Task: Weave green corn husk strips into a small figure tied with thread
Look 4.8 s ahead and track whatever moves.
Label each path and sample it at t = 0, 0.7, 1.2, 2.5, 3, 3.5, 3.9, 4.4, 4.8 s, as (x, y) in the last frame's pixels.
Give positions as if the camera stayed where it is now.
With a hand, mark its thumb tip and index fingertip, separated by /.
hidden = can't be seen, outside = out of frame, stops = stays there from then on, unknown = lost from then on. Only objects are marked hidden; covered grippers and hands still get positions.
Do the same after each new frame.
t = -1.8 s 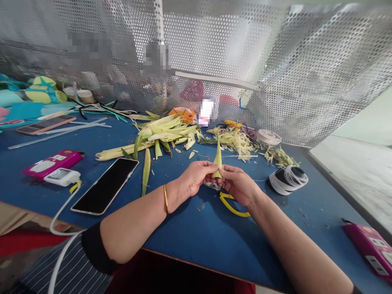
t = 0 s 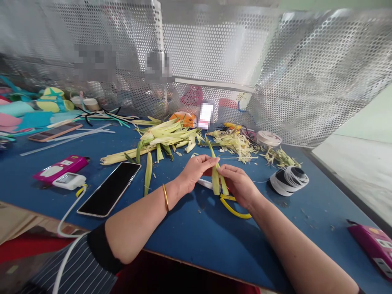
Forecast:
green corn husk split into two strips: (216, 170) (219, 169) (216, 169) (211, 172) (210, 177) (221, 165) (217, 166) (202, 185) (205, 177)
left hand: (222, 159)/(216, 166) (225, 165)/(216, 171) (215, 162)/(211, 168) (212, 158)/(212, 159) (223, 163)/(222, 168) (223, 169)/(222, 176) (220, 167)/(221, 173) (219, 167)/(219, 172) (208, 160)/(209, 160)
right hand: (216, 169)/(221, 177) (220, 164)/(222, 173) (221, 167)/(227, 177) (222, 163)/(223, 172) (209, 172)/(214, 184) (233, 157)/(233, 159) (237, 161)/(230, 162) (262, 154)/(257, 151) (255, 156)/(248, 149)

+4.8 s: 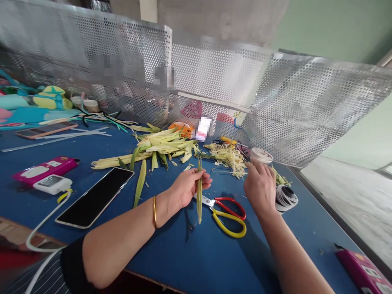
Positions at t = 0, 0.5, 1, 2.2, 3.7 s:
green corn husk split into two strips: (200, 190) (201, 187) (190, 206) (189, 215) (189, 215)
wide green corn husk leaf: hidden hidden hidden (240, 151) (219, 158)
left hand: (204, 173)/(205, 173) (200, 169)/(200, 167) (180, 152)/(175, 147) (201, 155)/(201, 151) (213, 154)/(209, 156)
right hand: (249, 172)/(242, 165) (198, 194)/(197, 202) (202, 198)/(209, 211) (240, 145)/(241, 148) (243, 160)/(243, 155)

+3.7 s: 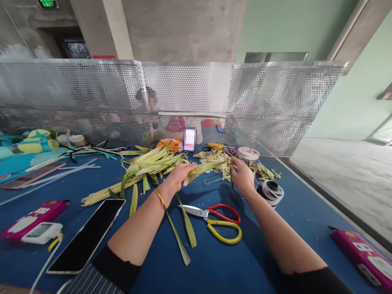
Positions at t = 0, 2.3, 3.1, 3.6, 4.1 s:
wide green corn husk leaf: (207, 167) (204, 167) (202, 164) (188, 169) hidden
short pale green husk strip: hidden hidden hidden (249, 155) (239, 159)
left hand: (199, 166)/(196, 169) (207, 166)/(203, 173) (201, 173)/(200, 171) (191, 170)/(187, 173) unknown
right hand: (229, 165)/(229, 160) (207, 180)/(210, 180) (229, 161)/(232, 162) (258, 149)/(259, 152) (239, 155)/(242, 157)

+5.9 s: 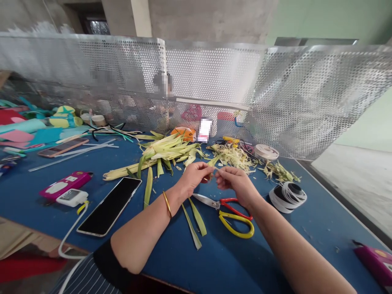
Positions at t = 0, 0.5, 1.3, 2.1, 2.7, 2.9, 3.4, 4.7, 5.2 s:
scissors with red and yellow handles: (227, 212) (227, 212) (227, 212) (224, 211) (236, 192) (236, 196) (242, 195) (243, 197) (243, 202)
wide green corn husk leaf: hidden (210, 166) (210, 166) (210, 166) (210, 166) (210, 166) (210, 166) (210, 166) (202, 163)
short pale green husk strip: (213, 163) (204, 157) (211, 163) (210, 160) (202, 155) (205, 157) (211, 165) (197, 205) (197, 205)
left hand: (219, 168)/(212, 173) (199, 159)/(196, 162) (213, 165)/(209, 165) (213, 162)/(212, 167) (203, 155)/(203, 160) (206, 157)/(205, 162) (216, 167)/(211, 173) (203, 171)/(202, 174) (204, 168)/(202, 174)
right hand: (218, 170)/(217, 176) (266, 161)/(268, 157) (215, 170)/(215, 170) (237, 212)/(226, 202) (234, 195)/(225, 185) (240, 192)/(224, 188) (233, 186)/(225, 188) (244, 197)/(247, 196) (225, 183)/(225, 180)

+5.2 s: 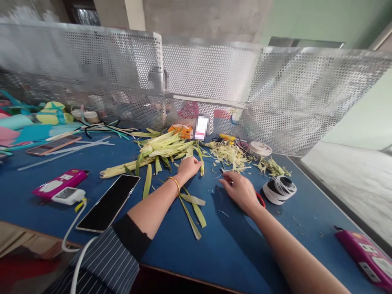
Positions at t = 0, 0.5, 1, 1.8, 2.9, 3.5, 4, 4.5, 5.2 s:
wide green corn husk leaf: (200, 158) (192, 158) (201, 159) (224, 164) (228, 164) (231, 162) (218, 167) (185, 151) (190, 145)
left hand: (201, 164)/(199, 170) (204, 162)/(201, 166) (209, 161)/(209, 163) (216, 167)/(215, 170) (228, 168)/(222, 172) (224, 165)/(224, 169) (215, 158)/(211, 164) (192, 154)/(187, 157) (193, 152)/(190, 156)
right hand: (222, 178)/(222, 176) (206, 169)/(204, 171) (213, 171)/(215, 175) (237, 162)/(235, 162) (221, 172)/(222, 175) (224, 169)/(223, 171) (234, 162)/(233, 166) (274, 149)/(274, 152) (231, 146)/(229, 151)

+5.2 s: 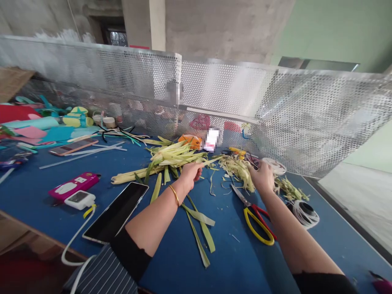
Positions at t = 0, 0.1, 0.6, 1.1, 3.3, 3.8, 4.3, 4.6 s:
scissors with red and yellow handles: (253, 216) (253, 216) (253, 216) (253, 216) (239, 180) (246, 194) (255, 201) (255, 201)
wide green corn husk leaf: (209, 162) (215, 166) (211, 166) (209, 165) hidden (215, 167) (237, 186) (233, 187)
right hand: (245, 162)/(242, 167) (230, 165)/(231, 158) (234, 168)/(235, 176) (240, 164)/(237, 166) (234, 167)/(229, 176) (247, 195)/(249, 193) (265, 178)/(264, 182) (270, 180)/(268, 183)

